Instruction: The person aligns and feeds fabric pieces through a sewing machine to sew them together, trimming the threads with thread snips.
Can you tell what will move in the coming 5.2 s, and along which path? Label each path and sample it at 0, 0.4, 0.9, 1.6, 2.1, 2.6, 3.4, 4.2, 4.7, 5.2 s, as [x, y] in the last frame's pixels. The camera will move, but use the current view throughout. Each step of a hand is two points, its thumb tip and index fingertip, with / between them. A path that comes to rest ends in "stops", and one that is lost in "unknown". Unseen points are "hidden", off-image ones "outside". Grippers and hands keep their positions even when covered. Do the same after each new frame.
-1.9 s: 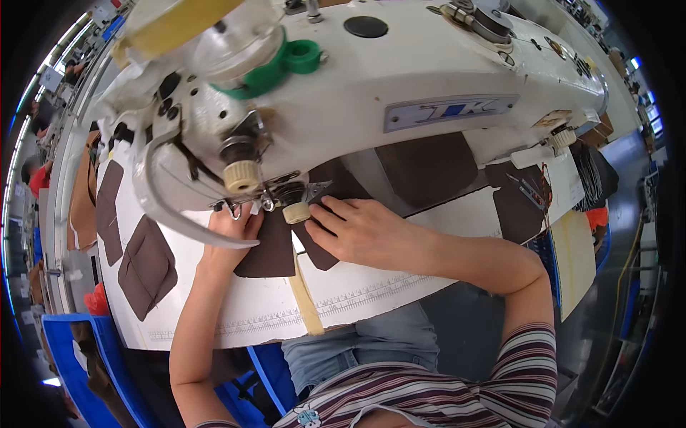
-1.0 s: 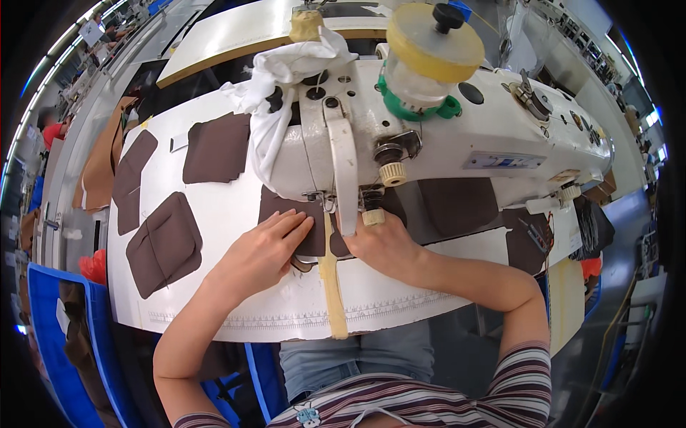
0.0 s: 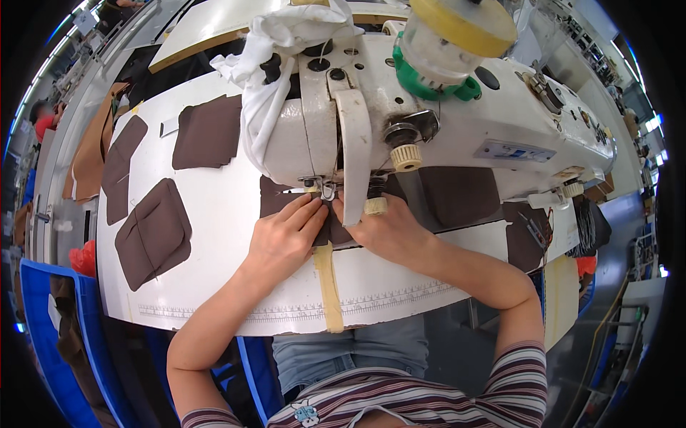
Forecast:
joined pair of dark brown fabric panels: [330, 223] [332, 224] [334, 219] [333, 210] [336, 208] [331, 201] [272, 177] [238, 175] [159, 226] [150, 235]
left hand: [305, 234]/[325, 205] [311, 224]/[321, 205] [312, 224]/[322, 203] [319, 248]/[329, 236] [325, 243]/[331, 229] [312, 228]/[321, 217] [308, 204]/[314, 196] [210, 121]/[202, 119] [122, 220]/[117, 223] [112, 223]/[102, 217]
right hand: [356, 221]/[353, 215] [356, 222]/[350, 210] [357, 218]/[346, 200] [354, 249]/[348, 239] [352, 248]/[347, 240] [350, 220]/[348, 219] [379, 240]/[366, 229] [466, 227]/[464, 209] [468, 216]/[463, 201] [475, 205]/[467, 190]

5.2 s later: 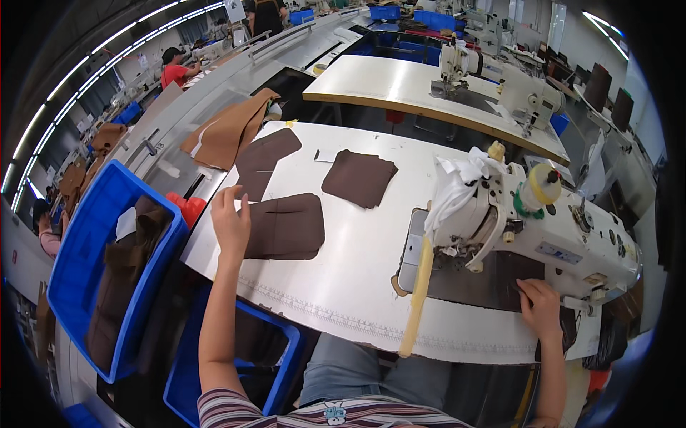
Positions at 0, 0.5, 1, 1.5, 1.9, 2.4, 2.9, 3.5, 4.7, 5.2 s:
dark brown notched fabric panel: [519, 278] [451, 311] [450, 308] [448, 306] [449, 303] [445, 313] [443, 321] [436, 318] [439, 312] [444, 310]
dark brown slit fabric panel: [359, 178] [359, 178] [359, 178] [359, 178] [359, 178] [359, 178] [359, 178] [359, 178] [355, 175] [399, 283]
left hand: [244, 197]/[238, 187] [413, 281]/[416, 275] [400, 269]/[403, 266] [397, 268]/[399, 264] [399, 269]/[401, 263] [438, 287]/[442, 271] [441, 287]/[455, 276] [437, 273]/[440, 266] [352, 178]/[354, 171] [398, 304]/[400, 287]
right hand: [524, 295]/[522, 282] [441, 336]/[439, 324] [435, 334]/[435, 319] [438, 330]/[434, 317] [437, 329]/[433, 317] [436, 341]/[428, 329] [427, 353]/[424, 337] [440, 306]/[450, 293] [437, 289]/[433, 274] [441, 281]/[439, 269]

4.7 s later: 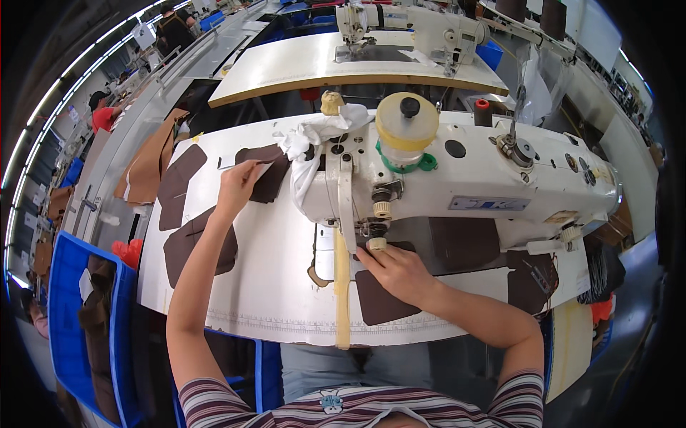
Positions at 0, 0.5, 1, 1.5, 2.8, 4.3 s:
dark brown slit fabric panel: [262, 171] [325, 272] [328, 278] stops
left hand: [261, 174]/[262, 166] [331, 294]/[330, 276] [336, 252]/[339, 243] [341, 256]/[352, 243] [344, 251]/[354, 239] [342, 253]/[352, 244]

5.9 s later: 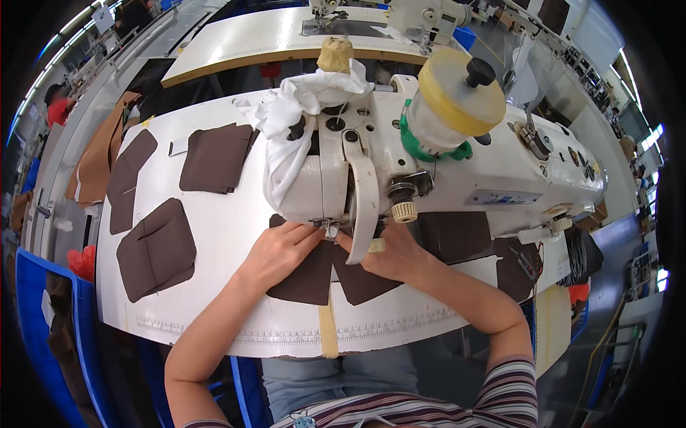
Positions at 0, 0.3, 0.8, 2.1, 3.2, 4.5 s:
dark brown notched fabric panel: [364, 276] [365, 271] [360, 257] [364, 241] [365, 244] [368, 235]
dark brown slit fabric panel: [302, 270] [302, 263] [299, 253] [282, 230] [289, 232] [293, 231]
left hand: [306, 245]/[320, 230] [302, 237]/[318, 224] [308, 218]/[310, 211] [306, 255]/[326, 232] [308, 262]/[325, 240] [315, 252]/[327, 235]
right hand: [349, 241]/[347, 238] [379, 282]/[358, 265] [360, 270]/[342, 254] [350, 254]/[342, 235] stops

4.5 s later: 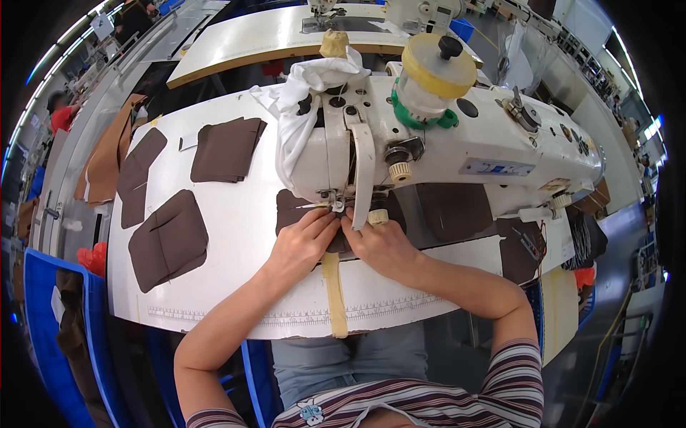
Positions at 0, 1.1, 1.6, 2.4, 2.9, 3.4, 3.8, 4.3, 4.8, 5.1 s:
dark brown notched fabric panel: [373, 219] [374, 219] [374, 218] [367, 213] [374, 203] [380, 193] [272, 211] [181, 228] [164, 228] [164, 228]
dark brown slit fabric panel: [300, 217] [307, 218] [307, 217] [292, 196] hidden hidden hidden [146, 253] [139, 258] [139, 258]
dark brown notched fabric panel: [454, 210] [454, 210] [454, 210] [454, 210] [454, 210] [454, 210] [454, 210] [453, 207] [380, 279] [380, 292]
left hand: [322, 237]/[334, 220] [327, 260]/[335, 249] [327, 259]/[330, 254] [320, 235]/[328, 228] [313, 222]/[321, 216] [300, 202]/[301, 193] [264, 147]/[259, 136] [131, 237]/[118, 225] [244, 178]/[241, 157] [247, 171]/[247, 160]
right hand: [358, 235]/[348, 217] [357, 260]/[354, 253] [356, 264]/[351, 256] [355, 230]/[348, 223] [345, 264]/[320, 250] [373, 356]/[352, 355] [451, 241]/[447, 221] [467, 236]/[462, 221] [396, 305]/[402, 299] [382, 271]/[393, 264]

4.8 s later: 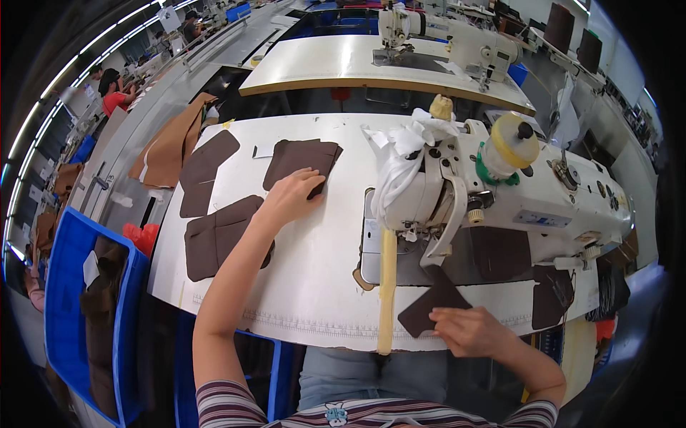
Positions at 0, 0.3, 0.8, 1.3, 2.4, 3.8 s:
dark brown notched fabric panel: [238, 223] [238, 223] [238, 223] [249, 230] [238, 231] [231, 238]
dark brown notched fabric panel: [433, 305] [432, 316] [433, 301] [430, 296] [420, 270] [420, 270]
dark brown slit fabric panel: [300, 164] [305, 163] [321, 191] [342, 280] stops
left hand: [320, 195]/[320, 175] [323, 189]/[324, 179] [329, 205]/[329, 204] [238, 223]/[236, 212] [221, 223]/[216, 217] [226, 239]/[221, 242]
right hand: [438, 333]/[445, 328] [433, 300]/[443, 295] [437, 275]/[435, 259] [441, 273]/[431, 260] [360, 289]/[339, 282] [233, 233]/[235, 234]

